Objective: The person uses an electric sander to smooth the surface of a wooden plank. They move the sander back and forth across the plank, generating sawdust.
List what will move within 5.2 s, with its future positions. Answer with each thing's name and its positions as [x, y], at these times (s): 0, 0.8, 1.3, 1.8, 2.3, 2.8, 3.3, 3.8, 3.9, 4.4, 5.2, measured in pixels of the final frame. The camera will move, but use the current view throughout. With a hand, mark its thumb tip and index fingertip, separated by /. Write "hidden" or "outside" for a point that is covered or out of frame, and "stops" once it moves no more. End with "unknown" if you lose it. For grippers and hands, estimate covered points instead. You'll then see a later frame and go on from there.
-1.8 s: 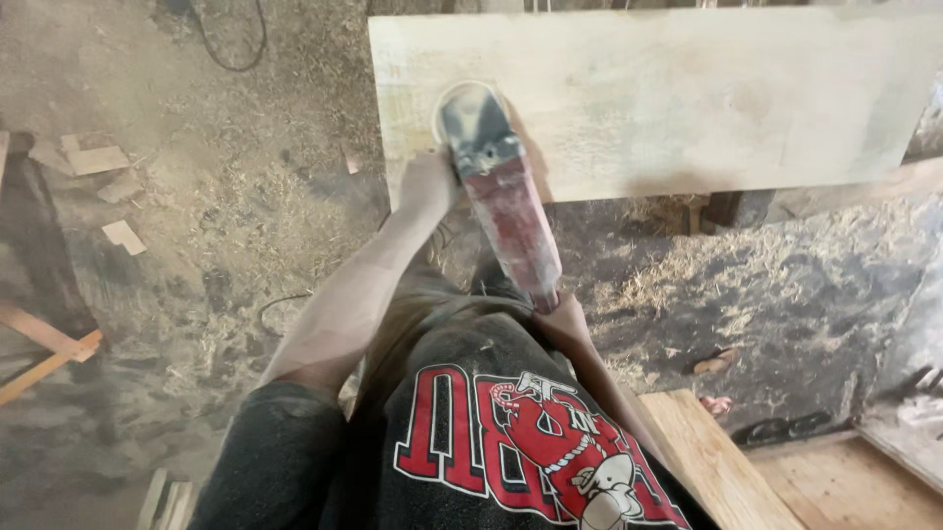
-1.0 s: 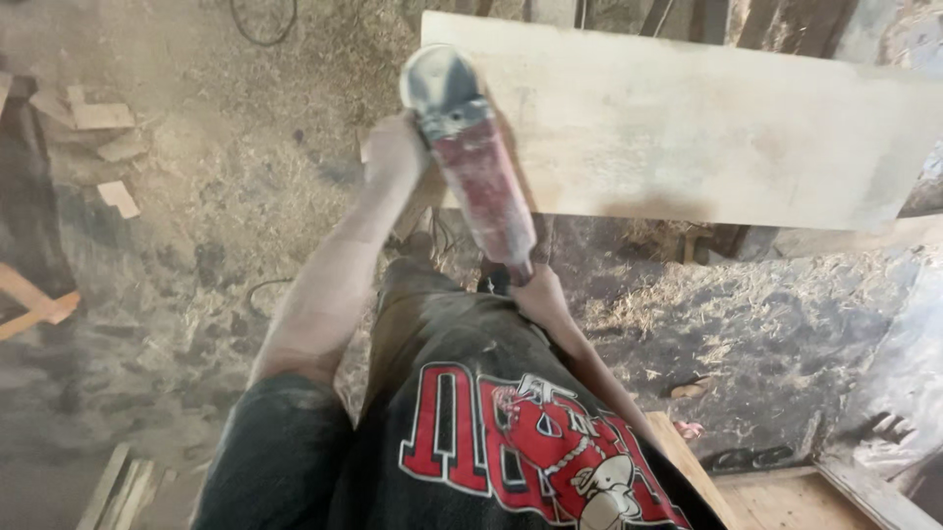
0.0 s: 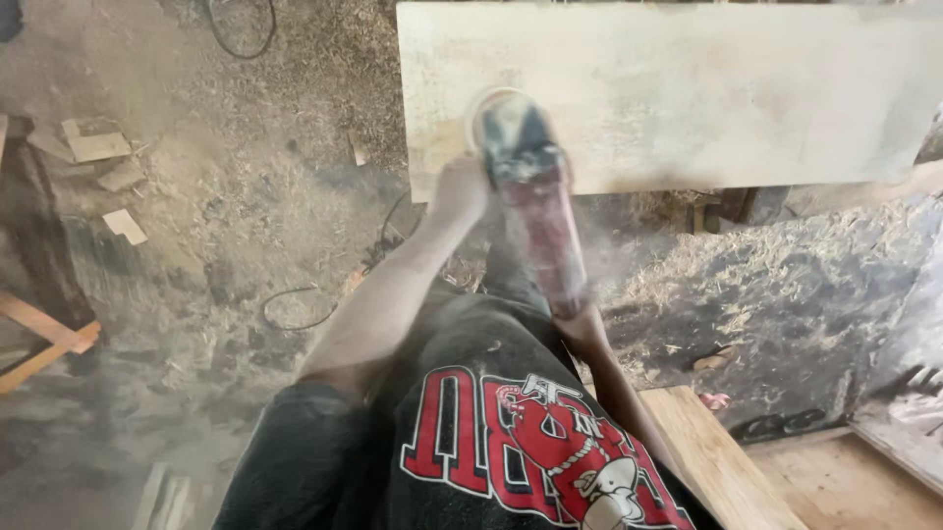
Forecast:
left hand: [478, 169]/[482, 168] [577, 134]/[573, 136] [555, 89]/[551, 93] [465, 103]/[463, 99] [473, 157]/[466, 153] [592, 147]/[581, 140] [511, 146]/[504, 143] [465, 168]/[465, 169] [488, 165]/[486, 174] [544, 152]/[540, 155] [410, 154]/[410, 151]
right hand: [545, 316]/[549, 312] [601, 297]/[601, 308] [593, 268]/[594, 267] [541, 265]/[547, 257] [542, 302]/[551, 291] [613, 306]/[615, 314] [578, 290]/[582, 281] [542, 307]/[552, 300] [554, 310]/[562, 308] [576, 305]/[582, 307] [504, 290]/[522, 274]

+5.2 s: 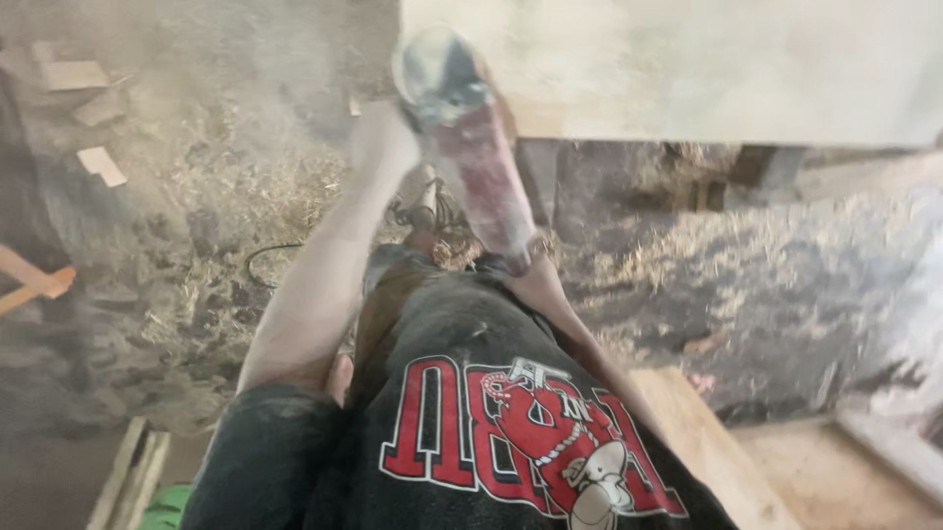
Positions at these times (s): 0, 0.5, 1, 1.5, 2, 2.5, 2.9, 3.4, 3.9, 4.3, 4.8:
left hand: [411, 126]/[411, 123] [491, 165]/[489, 167] [558, 141]/[554, 146] [547, 149]/[543, 153] [502, 159]/[499, 160] [422, 177]/[418, 171] [446, 186]/[445, 184] [548, 168]/[543, 175] [424, 184]/[419, 179] [535, 178]/[532, 176] [463, 158]/[463, 148]
right hand: [499, 275]/[519, 260] [541, 313]/[549, 310] [568, 305]/[572, 304] [571, 306]/[571, 308] [549, 307]/[562, 302] [513, 305]/[527, 292] [523, 317]/[530, 304] [563, 313]/[566, 331] [526, 299]/[534, 287] [567, 314]/[574, 323] [539, 286]/[548, 279]

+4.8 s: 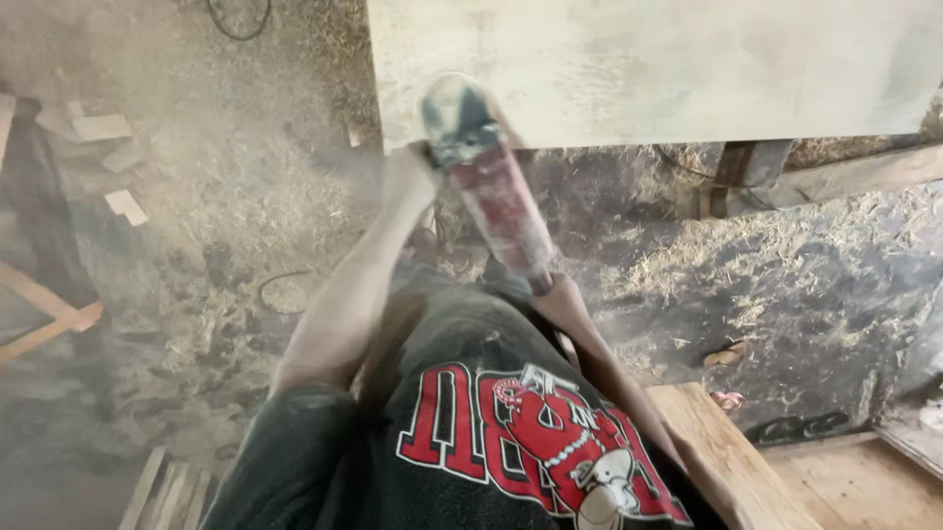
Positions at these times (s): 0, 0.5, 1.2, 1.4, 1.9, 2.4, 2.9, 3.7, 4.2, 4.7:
left hand: [439, 174]/[439, 164] [451, 178]/[455, 173] [492, 184]/[492, 182] [468, 174]/[469, 169] [427, 171]/[430, 163] [536, 157]/[532, 153] [466, 163]/[458, 158] [417, 251]/[411, 247] [513, 251]/[511, 247] [569, 206]/[563, 203]
right hand: [530, 297]/[541, 290] [535, 309]/[550, 303] [561, 322]/[566, 316] [545, 306]/[553, 298] [518, 296]/[541, 281] [559, 304]/[561, 300] [537, 296]/[540, 284] [527, 346]/[532, 332] [573, 376]/[572, 367] [585, 354]/[579, 348]

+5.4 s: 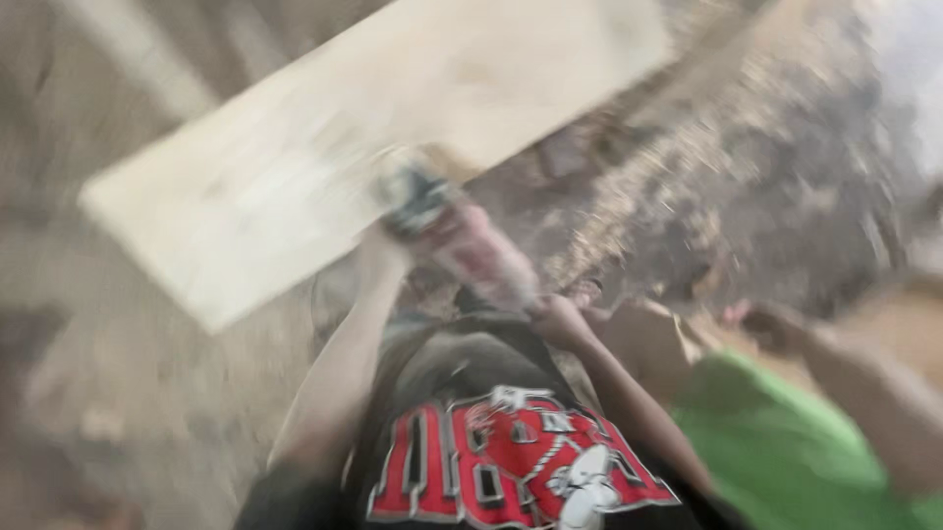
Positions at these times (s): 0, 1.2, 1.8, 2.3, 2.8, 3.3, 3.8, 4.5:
left hand: [401, 221]/[399, 215] [468, 170]/[466, 175] [410, 196]/[403, 201] [468, 176]/[450, 167] [561, 92]/[562, 86] [381, 143]/[383, 140] [278, 252]/[275, 261] [563, 110]/[556, 108]
right hand: [526, 322]/[519, 312] [557, 286]/[564, 284] [527, 284]/[535, 274] [561, 285]/[565, 281] [599, 267]/[600, 268] [506, 270]/[513, 261] [443, 306]/[456, 293] [614, 272]/[618, 279]

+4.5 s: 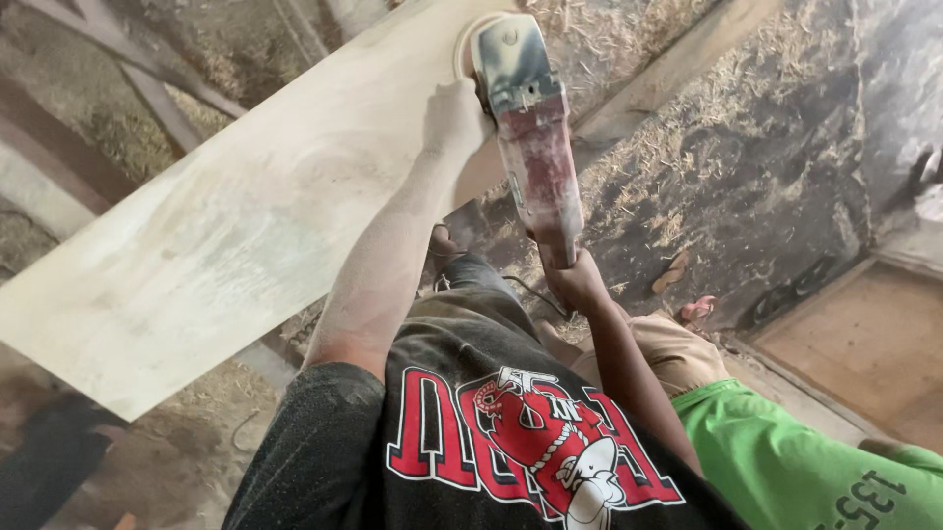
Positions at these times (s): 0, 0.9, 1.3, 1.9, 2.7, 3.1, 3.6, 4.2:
left hand: [484, 106]/[478, 104] [405, 7]/outside outside [353, 93]/[346, 92] outside outside [450, 8]/[440, 9] [461, 13]/outside
right hand: [546, 267]/[551, 274] [454, 218]/[463, 216] [367, 128]/[371, 127] [415, 274]/[420, 268] [414, 177]/[419, 181] [382, 85]/[388, 89] [434, 216]/[439, 213] [437, 209]/[437, 210]

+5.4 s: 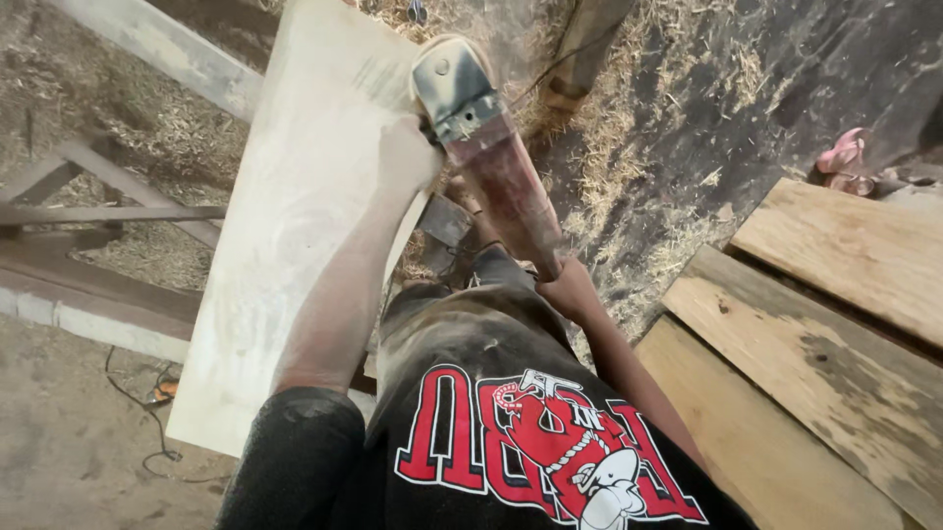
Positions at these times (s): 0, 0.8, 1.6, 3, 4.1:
left hand: [442, 134]/[433, 132] [432, 163]/[419, 159] [411, 154]/[404, 151] [338, 143]/[337, 144] [425, 186]/[421, 184]
right hand: [542, 286]/[546, 279] [551, 280]/[556, 277] [545, 270]/[548, 253] [496, 222]/[507, 217] [599, 261]/[603, 250]

